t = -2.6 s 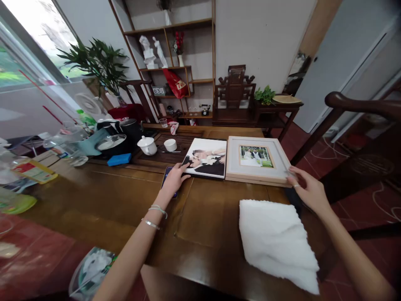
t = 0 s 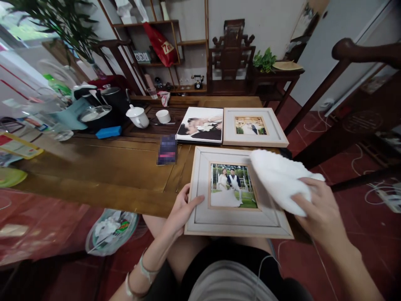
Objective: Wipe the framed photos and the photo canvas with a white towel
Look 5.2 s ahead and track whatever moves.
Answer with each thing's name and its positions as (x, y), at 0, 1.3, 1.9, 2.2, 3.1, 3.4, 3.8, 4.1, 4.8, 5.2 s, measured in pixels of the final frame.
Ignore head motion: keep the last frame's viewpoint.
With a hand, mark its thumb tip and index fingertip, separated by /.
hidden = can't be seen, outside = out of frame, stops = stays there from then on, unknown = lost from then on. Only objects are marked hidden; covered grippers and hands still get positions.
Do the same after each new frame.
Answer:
white towel: (283, 178) (268, 175) (279, 161) (264, 163) (263, 161) (257, 178) (260, 159) (257, 171) (260, 166) (257, 167)
left hand: (206, 195)/(200, 186) (203, 184)/(212, 172) (204, 184)/(213, 175) (205, 187)/(213, 174) (202, 185)/(214, 176) (202, 183)/(214, 175) (203, 182)/(215, 175) (201, 183)/(214, 174) stops
right hand: (292, 200)/(284, 199) (275, 201)/(260, 193) (284, 184)/(270, 179) (270, 187)/(255, 177) (268, 185)/(250, 172) (265, 207)/(243, 197) (265, 179)/(246, 169) (265, 195)/(244, 189) (264, 188)/(246, 182) (261, 191)/(243, 183)

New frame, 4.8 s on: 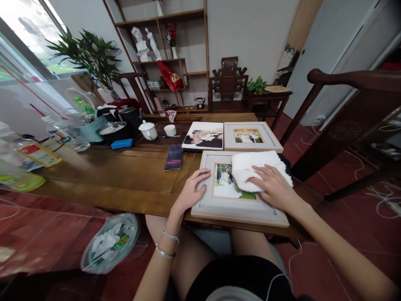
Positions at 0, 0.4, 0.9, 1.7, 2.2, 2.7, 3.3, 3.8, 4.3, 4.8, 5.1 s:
white towel: (259, 171) (257, 172) (258, 166) (247, 190) (251, 173) (263, 210) (257, 201) (214, 156) (264, 160) (237, 160) (248, 169)
right hand: (263, 187)/(246, 182) (261, 189)/(243, 184) (262, 181)/(245, 174) (249, 210)/(233, 203) (250, 192)/(236, 185) (250, 232)/(236, 226) (261, 219)/(237, 212) (222, 166)/(208, 165) (267, 173)/(252, 172) (239, 171)/(226, 169) (243, 184)/(229, 177)

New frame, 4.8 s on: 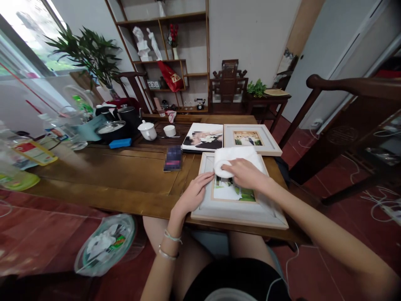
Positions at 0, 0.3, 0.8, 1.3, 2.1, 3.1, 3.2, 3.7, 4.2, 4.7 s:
white towel: (237, 162) (247, 171) (258, 179) (248, 210) hidden (264, 164) (260, 159) (263, 164) (254, 201) (255, 170)
right hand: (238, 173)/(226, 171) (243, 186)/(229, 179) (258, 194)/(240, 189) (254, 234)/(235, 233) unknown

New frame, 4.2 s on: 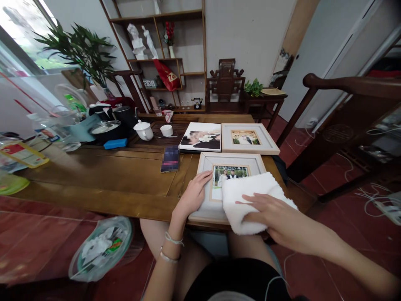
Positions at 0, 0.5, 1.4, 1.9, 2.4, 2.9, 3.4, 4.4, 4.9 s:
white towel: (254, 201) (254, 169) (267, 216) (255, 163) (258, 194) (287, 210) (259, 163) (245, 206) (247, 159)
right hand: (272, 220)/(241, 217) (256, 187)/(236, 179) (277, 237)/(243, 227) (255, 180)/(237, 173) (268, 218)/(244, 212) (292, 235)/(266, 230) (254, 181)/(239, 171) (248, 231)/(224, 226) (242, 174)/(226, 166)

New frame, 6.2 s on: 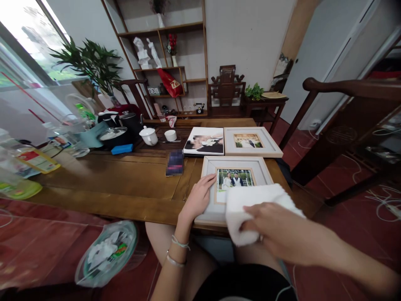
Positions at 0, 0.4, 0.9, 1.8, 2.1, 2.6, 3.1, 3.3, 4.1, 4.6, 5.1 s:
white towel: (258, 211) (221, 151) (262, 164) (265, 152) (239, 174) (262, 160) (269, 163) (271, 164) (264, 156) (258, 206) (255, 163)
right hand: (260, 230)/(242, 229) (233, 164)/(214, 161) (261, 174)/(246, 171) (269, 159)/(252, 154) (242, 191)/(222, 187) (260, 174)/(243, 168) unknown

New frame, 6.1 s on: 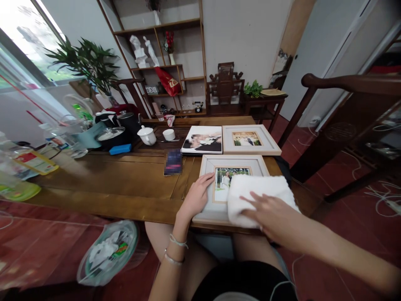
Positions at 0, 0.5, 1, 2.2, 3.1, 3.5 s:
white towel: (259, 199) (258, 165) (248, 223) (255, 166) (251, 178) (233, 211)
right hand: (261, 218)/(238, 211) (251, 182)/(237, 171) (259, 254)/(230, 241) (260, 179)/(240, 175) (251, 200)/(233, 190) (223, 244)/(211, 232)

